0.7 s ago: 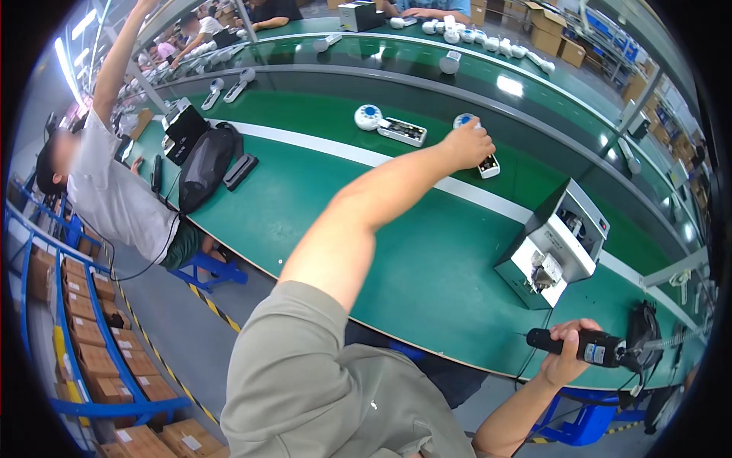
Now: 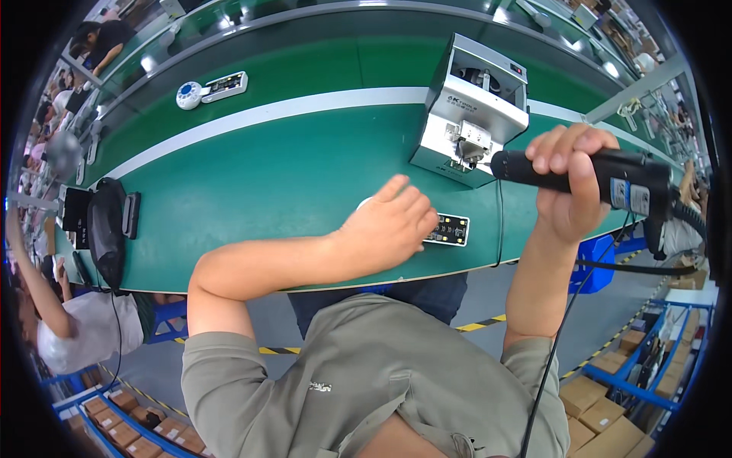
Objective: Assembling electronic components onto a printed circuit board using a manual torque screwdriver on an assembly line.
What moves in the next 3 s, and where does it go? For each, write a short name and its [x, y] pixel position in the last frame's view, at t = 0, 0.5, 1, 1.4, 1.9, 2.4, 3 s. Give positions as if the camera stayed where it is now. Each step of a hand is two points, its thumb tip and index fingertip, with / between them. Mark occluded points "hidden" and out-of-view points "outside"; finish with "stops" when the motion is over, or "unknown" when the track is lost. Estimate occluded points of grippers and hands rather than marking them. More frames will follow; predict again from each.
black electric torque screwdriver: [583, 176] [544, 152] [507, 176] [499, 178] [555, 154] [543, 162] [544, 190]
right hand: [571, 159]/[584, 141] [535, 143]/[534, 116] [499, 180]/[491, 150] [479, 186]/[477, 163] [567, 142]/[564, 121] [542, 156]/[540, 130] [537, 188]/[540, 162]

